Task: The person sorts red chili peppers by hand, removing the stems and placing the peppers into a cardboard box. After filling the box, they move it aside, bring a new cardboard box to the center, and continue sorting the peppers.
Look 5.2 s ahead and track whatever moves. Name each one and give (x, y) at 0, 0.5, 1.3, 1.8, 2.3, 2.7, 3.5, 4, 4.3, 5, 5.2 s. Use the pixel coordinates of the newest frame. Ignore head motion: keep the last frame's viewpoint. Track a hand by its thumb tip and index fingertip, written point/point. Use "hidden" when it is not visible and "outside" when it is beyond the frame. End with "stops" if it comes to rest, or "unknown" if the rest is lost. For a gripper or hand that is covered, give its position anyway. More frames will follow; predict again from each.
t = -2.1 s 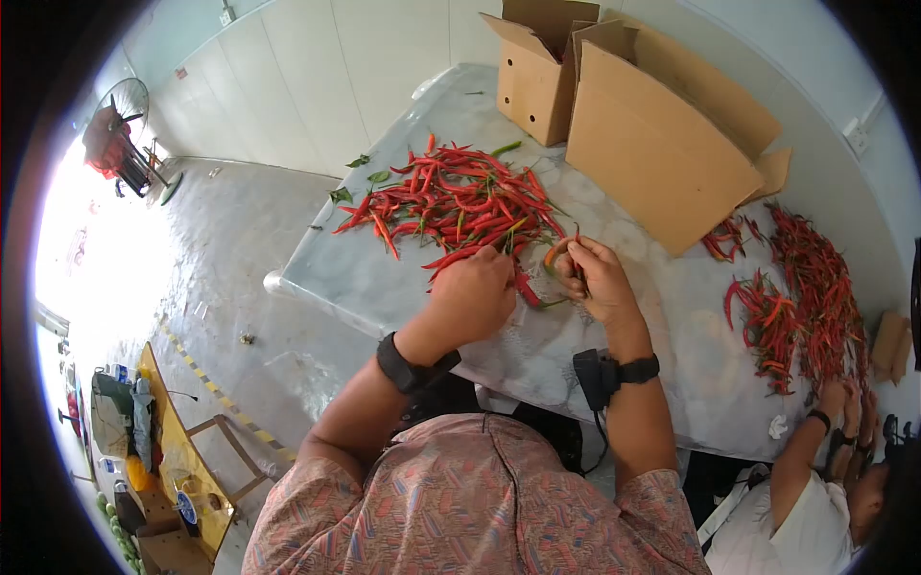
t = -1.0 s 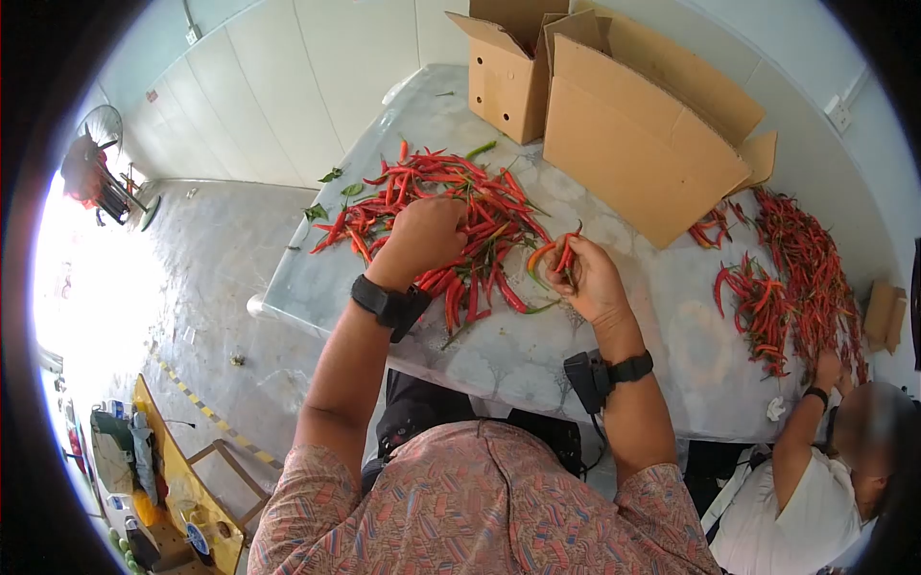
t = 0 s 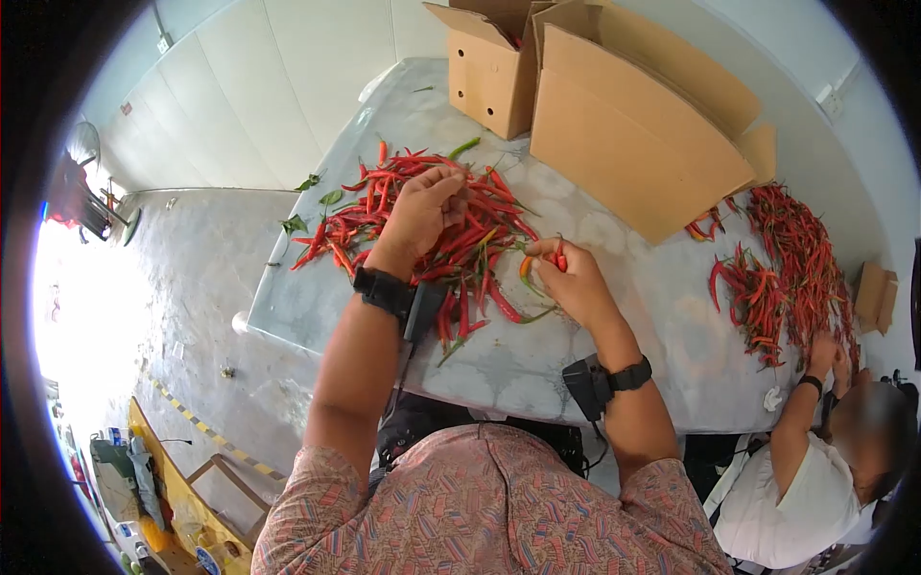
bunch of red chili peppers: (550, 264) (548, 267) (527, 260) (572, 274) (543, 257) (581, 256) (542, 279) (582, 263) (545, 283) (569, 259) (562, 257)
left hand: (456, 171)/(463, 174) (467, 182)/(473, 185) (465, 182)/(470, 189) (467, 185)/(474, 190) (471, 185)/(476, 192) (493, 216)/(492, 218) (500, 258)/(504, 246) (515, 280)/(511, 260) (506, 282)/(498, 264) (502, 212)/(504, 215) (527, 234)/(527, 231)
right hand: (535, 262)/(531, 255) (543, 270)/(542, 258) (519, 271)/(522, 252) (572, 243)/(557, 247) (539, 265)/(538, 247) (563, 265)/(569, 264) (526, 297)/(536, 283) (562, 279)/(570, 271) (540, 303)/(543, 284) (556, 257)/(549, 261) (552, 248)/(544, 246)

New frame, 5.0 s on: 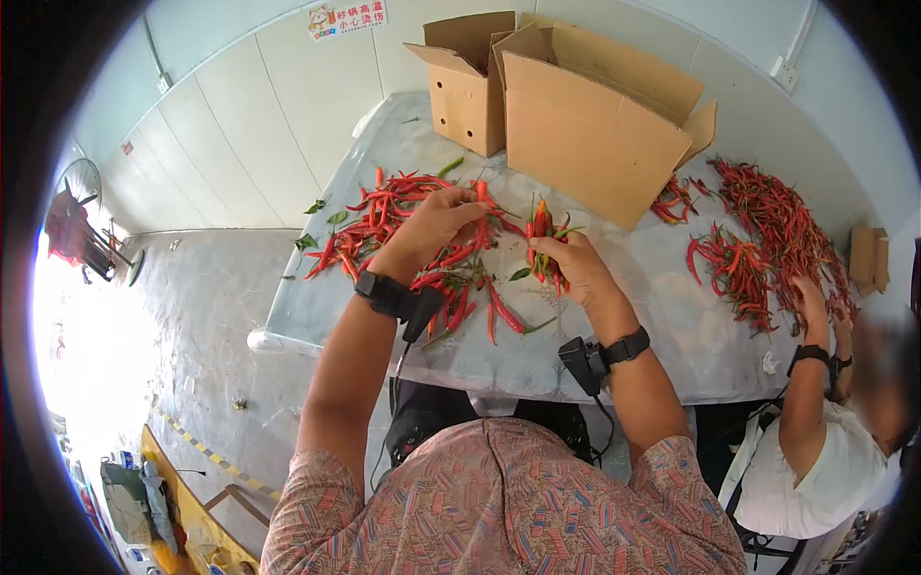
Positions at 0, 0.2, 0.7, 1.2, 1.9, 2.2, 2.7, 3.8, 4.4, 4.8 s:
bunch of red chili peppers: (544, 241) (539, 241) (536, 248) (595, 188) hidden hidden hidden hidden hidden hidden
bunch of red chili peppers: hidden hidden hidden hidden hidden (508, 311) (500, 306) (466, 303) (505, 282) (519, 265)
left hand: (483, 208)/(485, 211) (505, 222)/(505, 222) (519, 255)/(540, 235) (489, 270)/(509, 240) (494, 309)/(500, 303) (483, 279)/(486, 273) (433, 297)/(426, 285) (391, 283)/(398, 263) (430, 310)/(423, 285) (437, 281)/(431, 264)
right hand: (532, 241)/(528, 246) (529, 234)/(522, 235) (521, 243)/(516, 241) (579, 178)/(580, 178) (612, 62)/(620, 53) (526, 288)/(536, 283) (498, 329)/(515, 302) (473, 314)/(466, 298) (500, 295)/(500, 285) (517, 249)/(517, 257)

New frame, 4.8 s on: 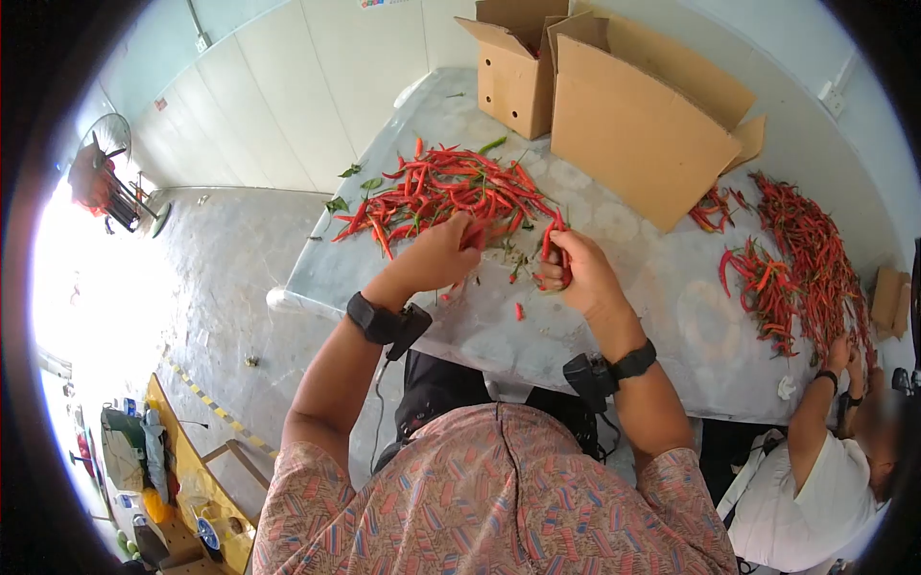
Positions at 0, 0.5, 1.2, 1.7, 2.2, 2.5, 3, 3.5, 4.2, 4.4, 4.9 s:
bunch of red chili peppers: (554, 250) (552, 245) (580, 247) (583, 245) (582, 245) (583, 244) (584, 239) (744, 90) hidden hidden hidden
small handful of red chilies: hidden hidden hidden hidden hidden (522, 199) (545, 171) (664, 10) hidden hidden hidden
bunch of red chili peppers: hidden hidden hidden hidden hidden hidden hidden hidden (572, 219) (565, 221) (582, 238)
left hand: (468, 257)/(464, 240) (534, 247)/(545, 215) (525, 175)/(526, 153) (520, 230)/(527, 214) (505, 183)/(502, 179) (517, 205)/(509, 195) (550, 187)/(540, 175) (684, 28)/(654, 13) (513, 238)/(501, 227) (509, 275)/(498, 256) (509, 266)/(504, 251)
right hand: (553, 234)/(553, 242) (556, 221)/(538, 225) (576, 222)/(571, 221) (583, 220)/(579, 217) (577, 225)/(576, 220) (578, 224)/(577, 217) (579, 220)/(581, 217) (731, 64)/(732, 56) (570, 204)/(573, 191) (568, 227)/(566, 210) (594, 222)/(605, 219)

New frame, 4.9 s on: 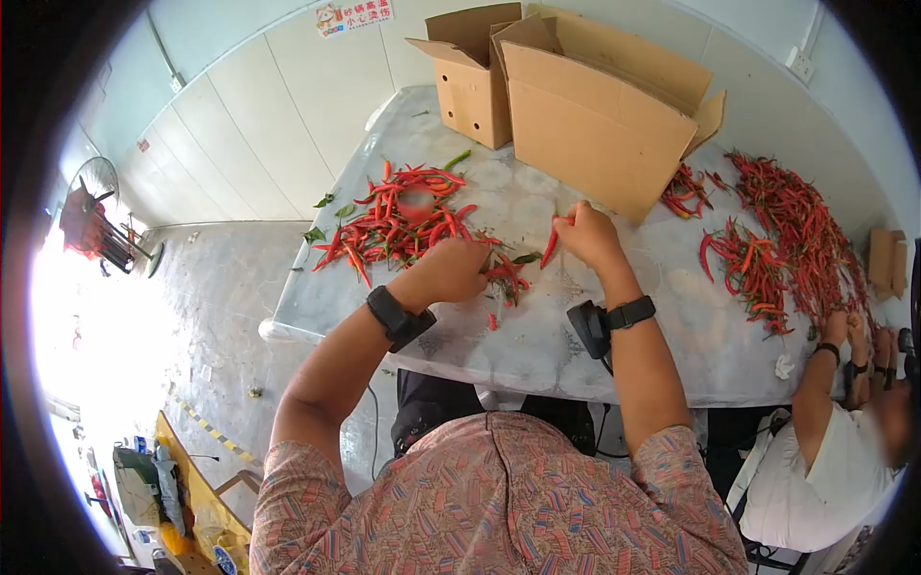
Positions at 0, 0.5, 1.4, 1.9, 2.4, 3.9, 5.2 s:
left hand: (479, 278)/(474, 264) (494, 261)/(485, 251) (519, 270)/(505, 261) (539, 238)/(533, 237) (529, 300)/(530, 292) (533, 239)/(538, 214) (459, 295)/(464, 292)
right hand: (562, 224)/(574, 219) (550, 234)/(550, 223) (541, 244)/(525, 230) (532, 223)/(520, 221) (547, 220)/(544, 221) (539, 215)/(534, 215) (546, 215)/(546, 219)

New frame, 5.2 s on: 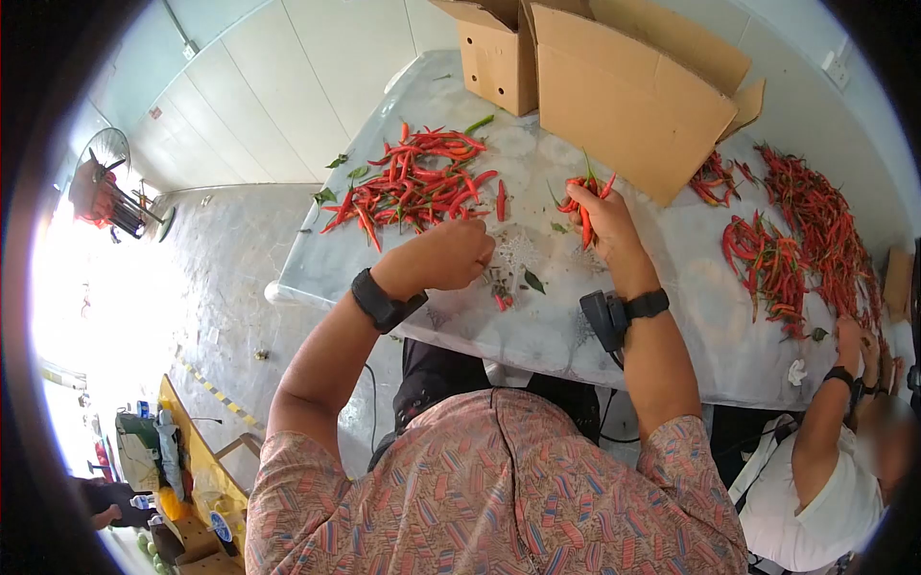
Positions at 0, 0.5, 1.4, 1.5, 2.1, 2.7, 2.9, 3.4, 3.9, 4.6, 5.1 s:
bunch of red chili peppers: (584, 207) (584, 206) (584, 207) (585, 206) (576, 209) (576, 210) (577, 211) (576, 212) (565, 211) (572, 206) (570, 205)
green chili leaves and stems: (512, 283) (537, 283) (515, 276) (480, 272) hidden hidden hidden hidden hidden hidden hidden
left hand: (473, 264)/(479, 261) (530, 284)/(534, 275) (496, 284)/(500, 274) (462, 274)/(463, 263) (433, 243)/(438, 225) (478, 229)/(491, 221) (481, 241)/(484, 234) (499, 254)/(505, 242) (539, 208)/(532, 203) (504, 217)/(515, 213) (480, 177)/(476, 171)
right hand: (570, 186)/(570, 190) (571, 186)/(569, 192) (570, 186)/(568, 191) (571, 186)/(569, 191) (561, 190)/(560, 194) (558, 192)/(556, 196) (558, 193)/(557, 196) (557, 192)/(556, 195) (552, 195)/(548, 192) (559, 191)/(559, 188) (558, 192)/(559, 191)

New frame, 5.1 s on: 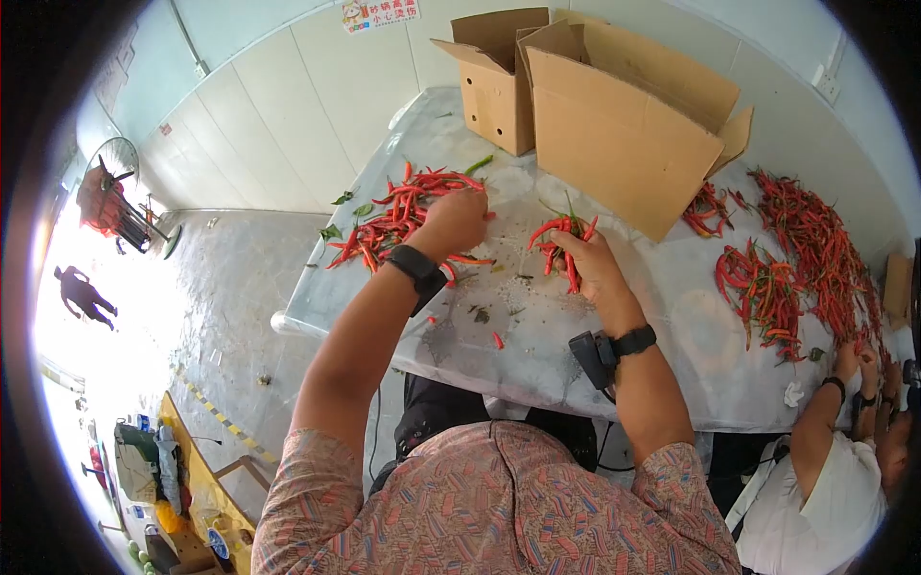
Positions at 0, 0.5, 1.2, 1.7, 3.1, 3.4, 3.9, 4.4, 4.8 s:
bunch of red chili peppers: (564, 246) (563, 246) (683, 48) hidden hidden hidden hidden hidden hidden
small handful of red chilies: (485, 216) (482, 210) (644, 7) hidden hidden hidden hidden hidden hidden
bunch of red chili peppers: hidden hidden hidden (614, 258) (607, 238) (533, 255) (526, 262) (539, 253) (544, 253)
left hand: (479, 219)/(475, 213) (489, 217)/(491, 212) (630, 10)/outside (492, 198)/(498, 191) (447, 253)/(450, 245) (428, 281)/(425, 272) (480, 259)/(475, 253) (502, 236)/(501, 234) (500, 284)/(494, 276)
right hand: (553, 234)/(554, 232) (552, 233)/(551, 233) (663, 23)/(671, 30) (663, 265)/(655, 209) (612, 244)/(616, 230) (528, 242)/(519, 234) (522, 243)/(505, 244) (534, 226)/(524, 226) (533, 228)/(525, 229)

